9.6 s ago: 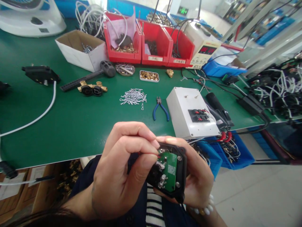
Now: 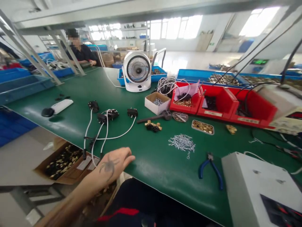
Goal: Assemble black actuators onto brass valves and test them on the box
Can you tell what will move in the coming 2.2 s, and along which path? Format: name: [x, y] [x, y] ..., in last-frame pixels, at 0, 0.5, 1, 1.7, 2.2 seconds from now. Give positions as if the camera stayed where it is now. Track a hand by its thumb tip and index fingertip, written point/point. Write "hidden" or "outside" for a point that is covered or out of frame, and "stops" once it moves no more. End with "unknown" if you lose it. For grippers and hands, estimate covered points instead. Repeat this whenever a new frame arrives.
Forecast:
black actuator with white cable: [133, 112] [129, 116] [133, 120] [131, 121] [127, 118]
left hand: [129, 157]/[126, 160] [100, 138]/[98, 142] [131, 154]/[131, 147] [130, 174]/[140, 176] [128, 169]/[132, 165]

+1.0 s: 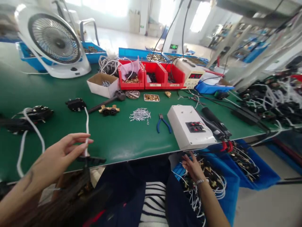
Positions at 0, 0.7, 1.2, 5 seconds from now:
black actuator with white cable: [76, 104] [71, 106] [66, 106] [87, 124]
left hand: [91, 143]/[90, 138] [99, 164]/[112, 159] [97, 161]/[99, 155] [49, 104]/[47, 92]
right hand: [181, 155]/[185, 152] [182, 147]/[182, 148] [170, 156]/[171, 157] unknown

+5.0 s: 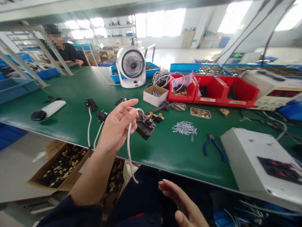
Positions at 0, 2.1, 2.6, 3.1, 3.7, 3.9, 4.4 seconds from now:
black actuator with white cable: [145, 126] [187, 168] [175, 141] [182, 152] stops
white test cable with black connector: hidden hidden hidden hidden hidden [263, 211] outside
left hand: [140, 110]/[138, 101] [187, 160]/[180, 149] unknown

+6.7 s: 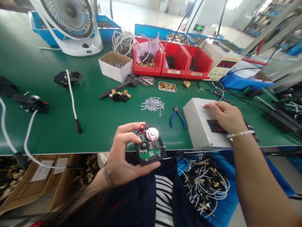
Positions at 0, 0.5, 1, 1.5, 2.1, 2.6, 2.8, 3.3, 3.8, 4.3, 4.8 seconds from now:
black actuator with white cable: [149, 145] [143, 131] [139, 125] stops
brass valve with black round mount: [116, 95] [116, 95] [114, 95] [149, 148] [164, 158] [168, 156] [170, 154] [150, 140] [158, 146] [162, 160] [155, 144]
blue-handled cutting pliers: [177, 115] [177, 115] [177, 115] [177, 115] [177, 115] [177, 115] [177, 115] [175, 113] [176, 132] [186, 138] [213, 165]
left hand: [155, 160]/[141, 141] [154, 136]/[139, 126] [118, 103]/[118, 96] [146, 155]/[149, 143] [170, 172]/[168, 145] [172, 169]/[169, 145] [168, 163]/[170, 145] [157, 139]/[159, 135] [158, 142]/[167, 143] [167, 169]/[174, 159] [168, 153]/[163, 129]
right hand: [209, 104]/[205, 106] [214, 104]/[208, 104] [199, 142]/[193, 137] [174, 152]/[148, 143] [168, 176]/[166, 144] [170, 174]/[166, 143] [167, 168]/[173, 144] [167, 117]/[178, 107] [193, 128]/[182, 121] [209, 144]/[191, 151] [224, 171]/[183, 164]

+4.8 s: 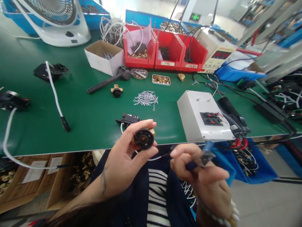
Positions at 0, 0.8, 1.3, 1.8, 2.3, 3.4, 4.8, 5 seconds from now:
brass valve with black round mount: [144, 139] [149, 147] [145, 151] [144, 153] [148, 139] [145, 142] [150, 146] [151, 146]
blue-handled cutting pliers: [203, 158] [172, 154] [171, 153] [169, 152] [173, 129] [166, 122] stops
left hand: [158, 148]/[153, 123] [165, 155]/[157, 135] [160, 150]/[154, 138] [159, 152]/[153, 141] [163, 151]/[157, 132] [152, 143]/[155, 125] unknown
right hand: [213, 163]/[173, 159] [168, 149]/[158, 186] [166, 150]/[167, 194] [164, 149]/[158, 183] [160, 127]/[158, 142] [157, 143]/[151, 151] [166, 133]/[167, 134] [164, 142]/[162, 128]

